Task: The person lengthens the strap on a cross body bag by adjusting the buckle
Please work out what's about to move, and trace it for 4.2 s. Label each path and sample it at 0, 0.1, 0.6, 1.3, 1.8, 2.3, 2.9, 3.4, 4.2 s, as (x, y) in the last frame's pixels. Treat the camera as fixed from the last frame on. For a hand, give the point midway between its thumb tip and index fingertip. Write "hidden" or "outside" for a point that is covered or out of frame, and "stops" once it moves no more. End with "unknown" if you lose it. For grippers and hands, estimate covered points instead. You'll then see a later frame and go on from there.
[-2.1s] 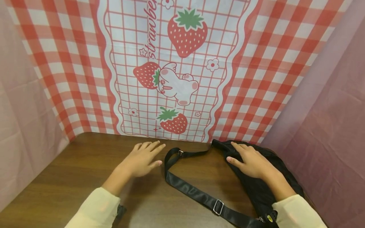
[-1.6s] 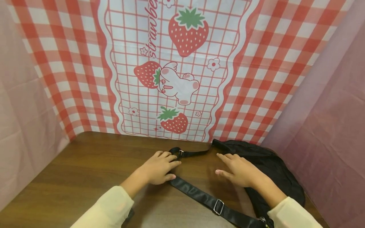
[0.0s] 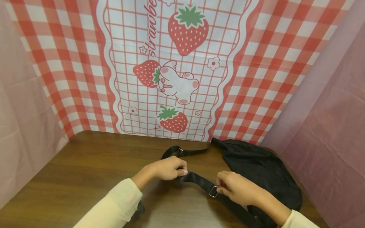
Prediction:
left hand: (188, 173) (188, 171) (185, 164) (201, 171) (207, 168) (206, 157) (206, 147) (205, 150) (204, 150)
right hand: (220, 188) (219, 187) (211, 187) (213, 176) (215, 168) (210, 162) (211, 147) stops

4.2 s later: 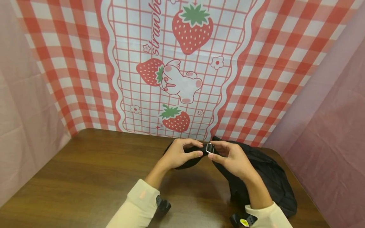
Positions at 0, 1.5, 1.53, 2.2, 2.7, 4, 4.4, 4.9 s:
right hand: (211, 148) (211, 150) (211, 150) (210, 150) (210, 150) (205, 155) stops

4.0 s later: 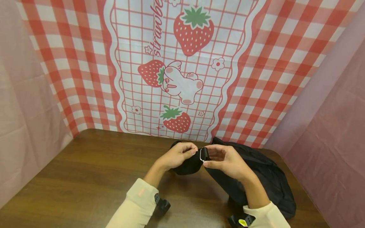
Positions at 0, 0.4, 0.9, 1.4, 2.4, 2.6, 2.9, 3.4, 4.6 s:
black crossbody bag with adjustable strap: (262, 170) (262, 170) (261, 171) (261, 171) (261, 171) (261, 171) (261, 172) (258, 172) (253, 171)
left hand: (200, 153) (201, 152) (202, 151) (199, 153) (205, 152) (203, 151) (200, 151) (195, 153) (184, 153)
right hand: (206, 156) (208, 155) (205, 155) (207, 154) (207, 154) (208, 156) (210, 160) (208, 167) (205, 180)

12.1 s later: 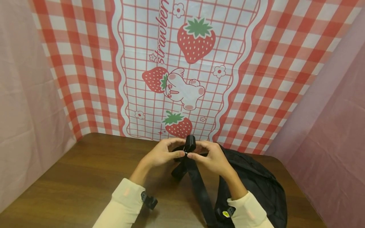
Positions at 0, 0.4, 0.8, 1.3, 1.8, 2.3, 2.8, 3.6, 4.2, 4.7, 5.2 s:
left hand: (190, 147) (188, 145) (188, 145) (183, 143) (174, 137) (173, 138) (175, 139) (187, 147) (189, 150) (189, 149) (181, 150)
right hand: (192, 150) (192, 153) (194, 156) (194, 160) (195, 165) (199, 171) (194, 163) (190, 151) stops

